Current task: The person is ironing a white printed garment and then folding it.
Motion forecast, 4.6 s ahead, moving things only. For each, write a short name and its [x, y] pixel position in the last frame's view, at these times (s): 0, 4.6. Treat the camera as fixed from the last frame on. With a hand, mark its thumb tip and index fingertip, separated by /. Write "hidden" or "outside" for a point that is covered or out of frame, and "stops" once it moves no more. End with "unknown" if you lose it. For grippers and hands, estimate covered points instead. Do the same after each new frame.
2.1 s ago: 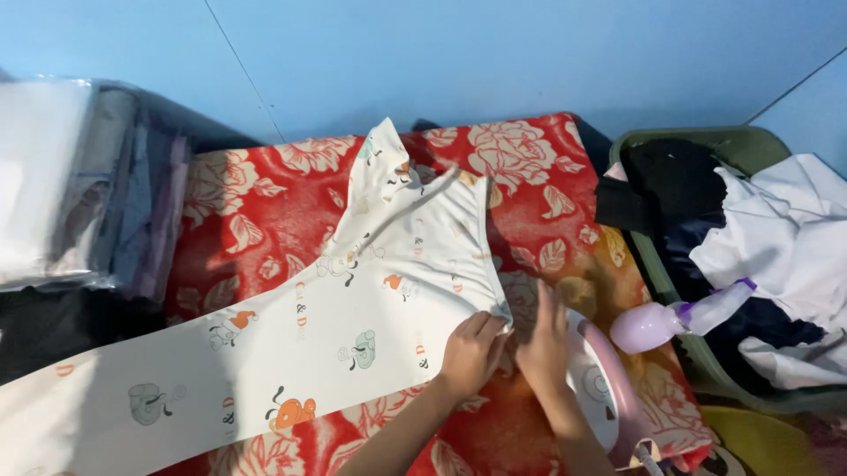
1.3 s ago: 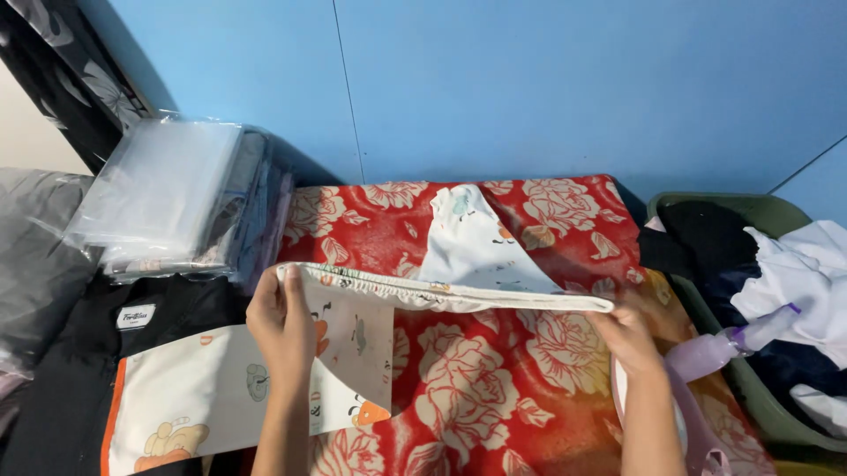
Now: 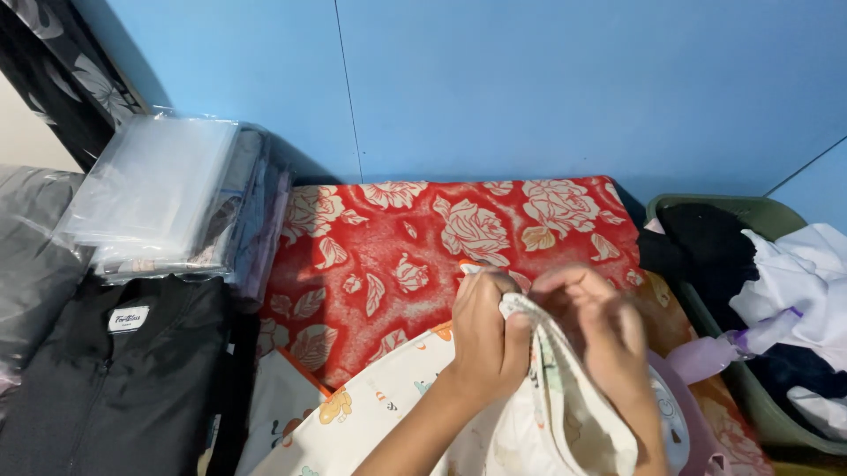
white printed pants: [496, 403] [552, 328]
left hand: [516, 305]/[517, 307] [252, 449]/[249, 423]
right hand: [593, 302]/[541, 293] [699, 148]/[726, 156]

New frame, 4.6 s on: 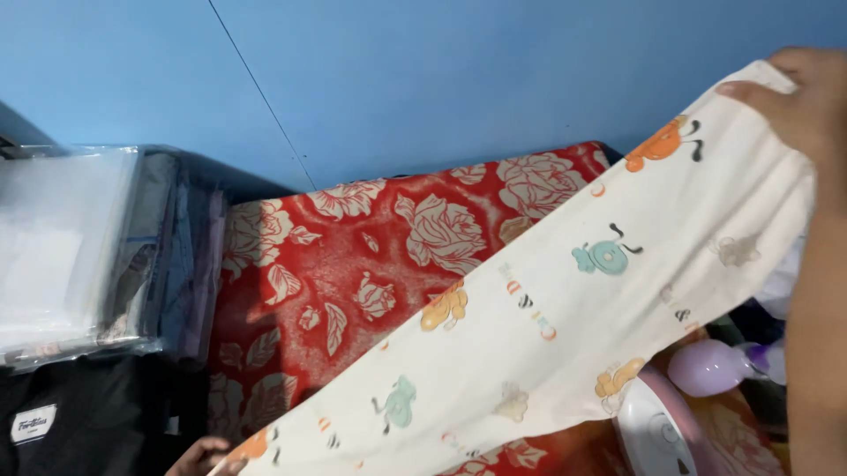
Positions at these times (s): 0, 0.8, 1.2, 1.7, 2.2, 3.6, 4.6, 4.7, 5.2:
white printed pants: [543, 324] [485, 280] [473, 303] [459, 325] [462, 335] stops
purple spray bottle: [738, 364] [738, 364] [738, 364] [738, 364] [738, 364] [738, 364] [746, 305] [737, 276] outside
left hand: [236, 473]/[229, 446] [310, 369]/[307, 392] [292, 401]/[290, 420] [344, 408]/[327, 381] [387, 370]/[351, 354] [378, 373]/[357, 341] [292, 418]/[257, 393] [281, 430]/[248, 405] outside/[205, 466]
right hand: [719, 80]/[753, 88] [570, 299]/[570, 287] [579, 329]/[572, 326] [493, 315]/[502, 295] [518, 258]/[516, 225] [584, 279]/[591, 235] [763, 257]/[773, 255] [742, 240]/[735, 241] outside

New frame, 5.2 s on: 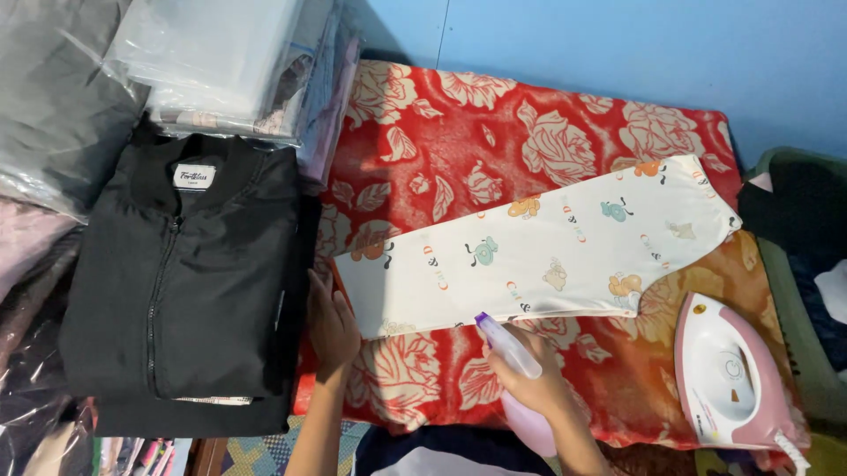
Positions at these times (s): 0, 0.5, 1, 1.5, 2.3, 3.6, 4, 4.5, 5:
purple spray bottle: [520, 383] [664, 431] [678, 383] [831, 287] [788, 276] stops
pink and white iron: [728, 373] [728, 373] [728, 373] [728, 373] [714, 378] [457, 258] [435, 252] [416, 299] [392, 314]
left hand: [336, 294]/[312, 270] [349, 289]/[330, 265] [367, 297]/[338, 269] [376, 304]/[353, 276] [379, 311]/[350, 283] [388, 311]/[344, 289] [361, 322]/[346, 288] [340, 325]/[331, 297] [338, 331]/[330, 302]
right hand: [494, 353]/[492, 353] [686, 383]/[693, 367] [686, 331]/[683, 320] outside [728, 364]/[737, 348] [451, 249]/[450, 244] [431, 235]/[430, 231] [390, 286]/[412, 269] [364, 285]/[385, 286]

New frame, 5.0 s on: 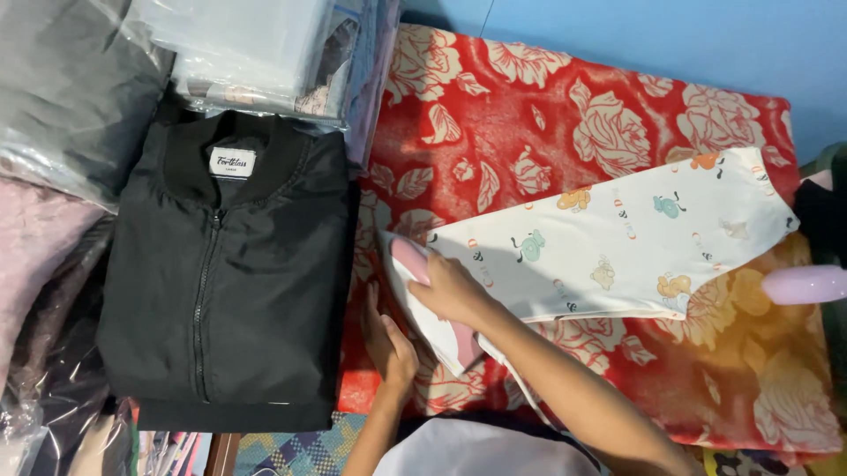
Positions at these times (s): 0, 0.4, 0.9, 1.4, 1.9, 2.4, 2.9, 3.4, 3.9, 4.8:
white printed pants: [596, 249] [596, 249] [596, 249] [596, 249] [596, 249] [596, 249] [596, 249] [596, 249] [596, 249] [613, 247]
pink and white iron: [433, 301] [431, 289] [497, 283] [570, 282] [573, 290] [581, 261] [559, 239] [552, 238] [605, 285] [630, 374]
left hand: [381, 318]/[371, 287] [383, 315]/[370, 284] [438, 273]/[425, 242] [454, 280]/[424, 245] [452, 279]/[421, 248] [455, 277]/[420, 247] [455, 279]/[417, 248] [465, 263]/[421, 246] [440, 271]/[409, 257] [424, 244]/[409, 252]
right hand: [410, 273]/[429, 273] [398, 267]/[420, 261] [480, 258]/[495, 249] [552, 277]/[556, 254] [565, 295]/[554, 271] [571, 256]/[560, 236] [545, 229]/[536, 213] [539, 209]/[538, 199] [591, 280]/[579, 258] [629, 365]/[614, 340]

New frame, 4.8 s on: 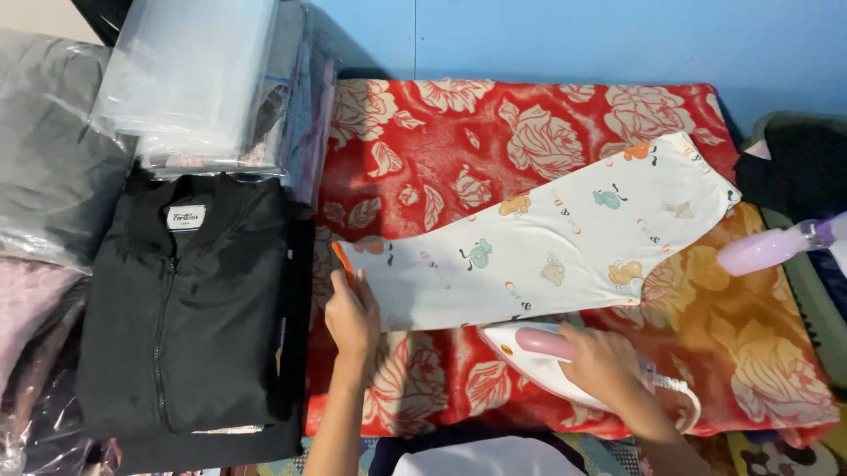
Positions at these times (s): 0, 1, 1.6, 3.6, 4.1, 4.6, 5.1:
white printed pants: [540, 247] [451, 272] stops
pink and white iron: [566, 364] [517, 275] [463, 243] [447, 246] [469, 238] [500, 295] [495, 290]
left hand: [363, 275]/[352, 285] [414, 296]/[383, 271] [434, 310]/[381, 284] [354, 248]/[344, 222] [361, 257]/[351, 226] [402, 279]/[394, 250] [404, 282]/[394, 253]
right hand: [579, 357]/[562, 335] [520, 272]/[503, 261] [458, 230]/[451, 222] [419, 221]/[426, 214] [447, 221]/[443, 208] [480, 311]/[467, 292] [474, 287]/[466, 270]

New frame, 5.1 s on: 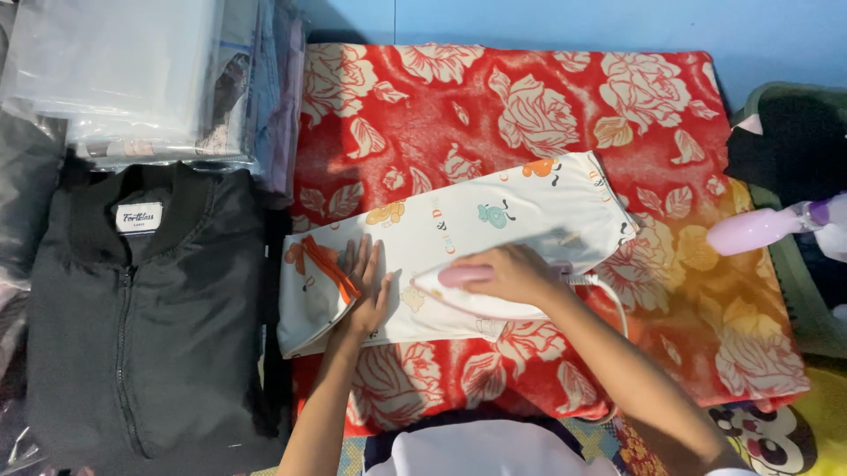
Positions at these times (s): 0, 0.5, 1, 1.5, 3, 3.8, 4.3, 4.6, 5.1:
pink and white iron: [490, 287] [550, 250] [524, 234] [513, 235] [570, 229] [573, 273] [520, 293] [505, 296] [524, 289]
left hand: [391, 274]/[379, 242] [463, 289]/[430, 248] [465, 291]/[430, 248] [464, 290]/[427, 249] [465, 289]/[427, 248] [464, 301]/[428, 255] [422, 302]/[407, 262] [413, 307]/[403, 269] [435, 321]/[417, 276]
right hand: [468, 285]/[458, 264] [527, 216]/[539, 200] [502, 204]/[509, 186] [491, 202]/[498, 185] [553, 192]/[566, 180] [547, 259]/[545, 237] [498, 306]/[486, 279] [481, 314]/[467, 287] [503, 298]/[488, 271]

